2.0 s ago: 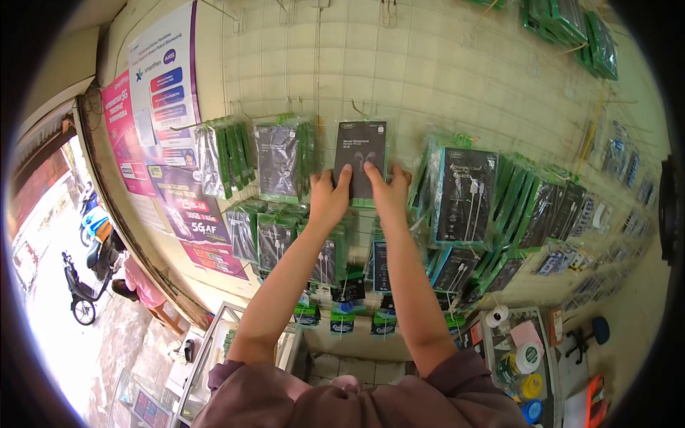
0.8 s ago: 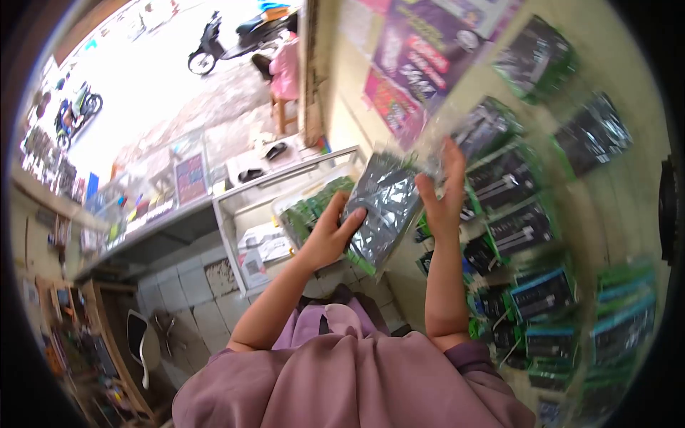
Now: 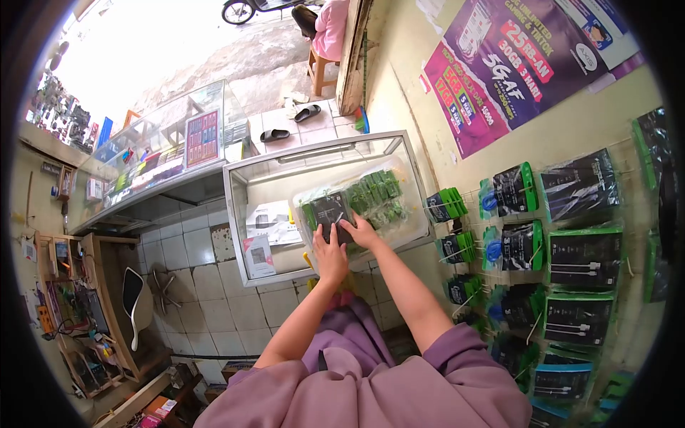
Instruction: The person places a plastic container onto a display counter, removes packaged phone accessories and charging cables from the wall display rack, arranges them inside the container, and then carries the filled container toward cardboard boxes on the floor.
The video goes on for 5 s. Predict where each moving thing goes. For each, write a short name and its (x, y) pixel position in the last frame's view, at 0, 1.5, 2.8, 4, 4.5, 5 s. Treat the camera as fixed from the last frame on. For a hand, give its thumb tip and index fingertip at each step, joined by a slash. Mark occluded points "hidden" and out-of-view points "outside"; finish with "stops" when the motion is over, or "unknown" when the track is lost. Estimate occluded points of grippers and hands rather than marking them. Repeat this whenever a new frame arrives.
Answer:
black and green earphone pack: (326, 215) hidden (338, 227) stops

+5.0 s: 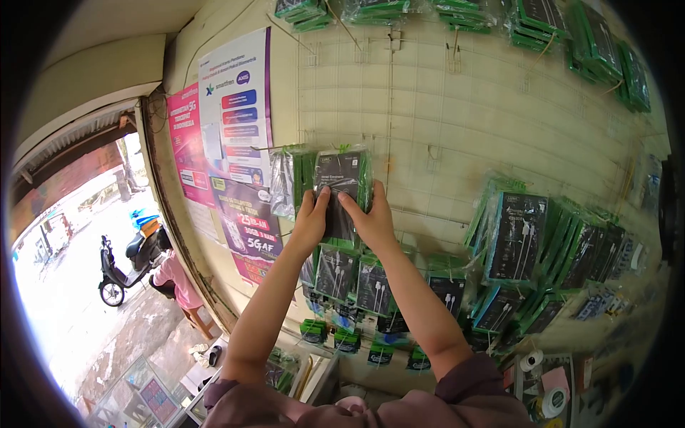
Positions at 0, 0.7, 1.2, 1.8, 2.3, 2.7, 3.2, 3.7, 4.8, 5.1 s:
bundle of black and green earphone packs: (341, 193) (254, 254) (272, 346) (273, 355) (276, 354) stops
bundle of plastic-wrapped green accessory packs: (285, 184) (285, 184) (285, 184) (285, 184) (285, 184) (285, 184) (286, 175) (239, 176) (251, 393) (253, 394)
left hand: (325, 189)/(324, 197) (236, 261)/(235, 257) (279, 359)/(263, 356) (289, 368)/(275, 360) (263, 321)/(260, 314) (263, 205)/(260, 198) (267, 185)/(276, 191) (218, 189)/(233, 192) (265, 398)/(247, 392) (264, 395)/(245, 388)
right hand: (343, 196)/(357, 184) (267, 297)/(278, 253) (283, 344)/(285, 338) (286, 354)/(287, 347) (264, 321)/(260, 313) (293, 212)/(312, 190) (278, 198)/(303, 175) (233, 205)/(263, 167) (258, 391)/(260, 382) (262, 385)/(261, 376)

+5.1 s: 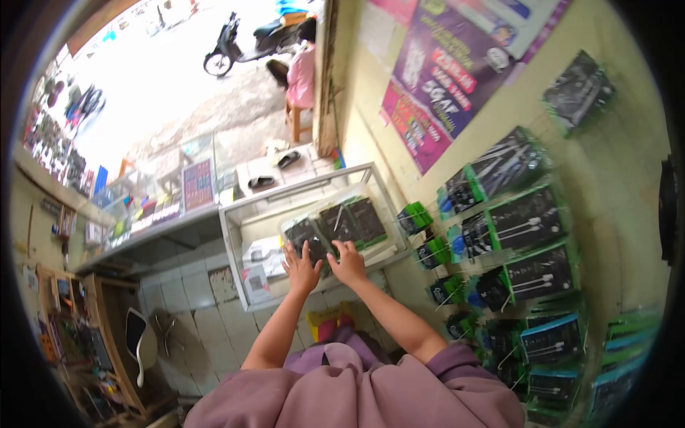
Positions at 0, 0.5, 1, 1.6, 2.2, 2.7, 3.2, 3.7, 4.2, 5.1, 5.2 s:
bundle of plastic-wrapped green accessory packs: (578, 92) (578, 92) (574, 89) (553, 26) (345, 217) (334, 225) stops
bundle of black charging cable packs: hidden hidden hidden hidden hidden hidden hidden hidden hidden (607, 397) (585, 370)
left hand: (322, 262)/(307, 241) (559, 112)/(555, 87) (576, 81)/(560, 81) outside/(543, 21) (348, 245)/(324, 221) (342, 257)/(334, 243) (478, 306)/(486, 292) unknown
right hand: (330, 254)/(336, 242) (600, 158)/(612, 147) (582, 103)/(604, 123) (609, 51)/(604, 54) (366, 228)/(368, 217) (351, 234)/(362, 223) (500, 338)/(518, 324) unknown

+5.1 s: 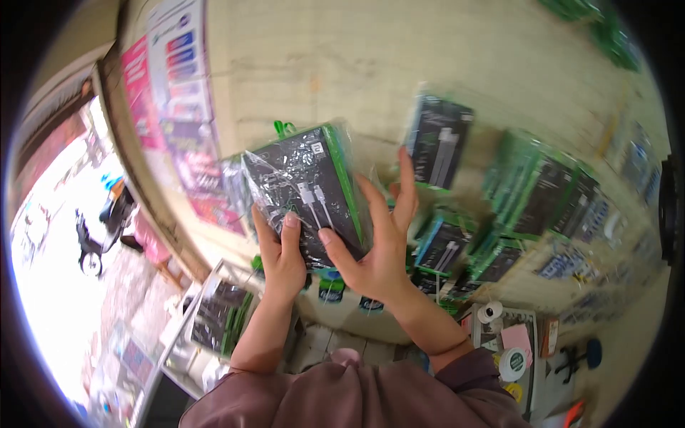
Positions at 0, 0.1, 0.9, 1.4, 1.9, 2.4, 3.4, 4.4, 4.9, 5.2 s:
bundle of black charging cable packs: (303, 197) (263, 218) (220, 285) stops
bundle of black charging cable packs: (439, 142) (439, 142) (439, 142) (439, 142) (439, 142) (437, 143) (448, 146) (205, 308) stops
left hand: (285, 213)/(271, 189) (250, 232)/(243, 211) (232, 307)/(221, 298) (237, 306)/(226, 299) (257, 261)/(260, 254) (409, 148)/(398, 125) (420, 141)/(408, 112) (209, 319)/(195, 319) (217, 314)/(198, 311) (229, 294)/(214, 284)
right hand: (326, 235)/(362, 176) (283, 242)/(304, 192) (231, 284)/(231, 279) (231, 285)/(236, 272) (298, 282)/(295, 271) (448, 166)/(471, 152) (455, 189)/(492, 138) (206, 306)/(208, 295) (211, 302)/(207, 288) (238, 296)/(234, 282)

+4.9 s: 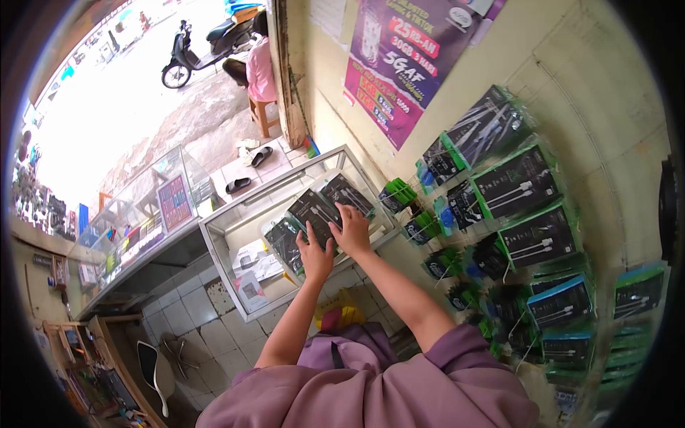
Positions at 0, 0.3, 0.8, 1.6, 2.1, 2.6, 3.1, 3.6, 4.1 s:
bundle of black and green charging cable packs: (640, 292) (640, 292) (640, 292) (642, 308) hidden (575, 348) (358, 203) (348, 196) (357, 205)
left hand: (330, 241)/(306, 223) (387, 256)/(377, 234) (613, 344)/(629, 328) unknown
right hand: (333, 225)/(339, 205) (404, 274)/(412, 255) (607, 362)/(621, 358) unknown

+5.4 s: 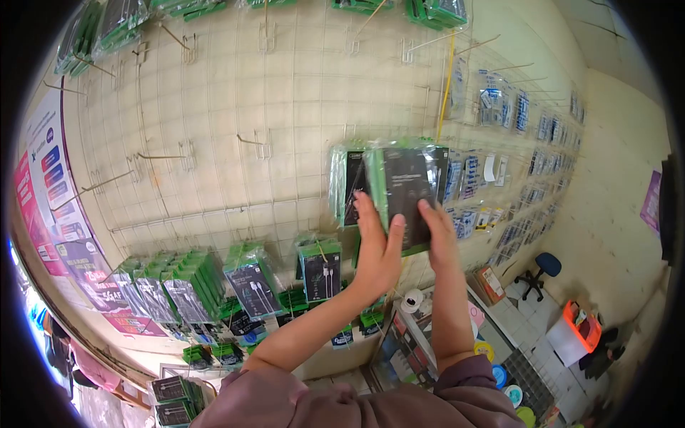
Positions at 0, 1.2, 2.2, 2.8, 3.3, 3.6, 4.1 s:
bundle of black and green accessory packs: (407, 198) (163, 397) (163, 386) stops
bundle of green and black cable boxes: (351, 186) (351, 186) (351, 186) (363, 184) (419, 220) (231, 324) outside
left hand: (396, 219)/(361, 194) (177, 405)/(171, 410) (243, 341)/(241, 335) (367, 210)/(336, 191) (396, 272)/(350, 220) (260, 357)/(216, 334) outside
right hand: (423, 203)/(415, 194) (168, 392)/(170, 386) (263, 318)/(257, 309) (376, 192)/(377, 188) (423, 250)/(430, 221) (251, 357)/(237, 318) outside

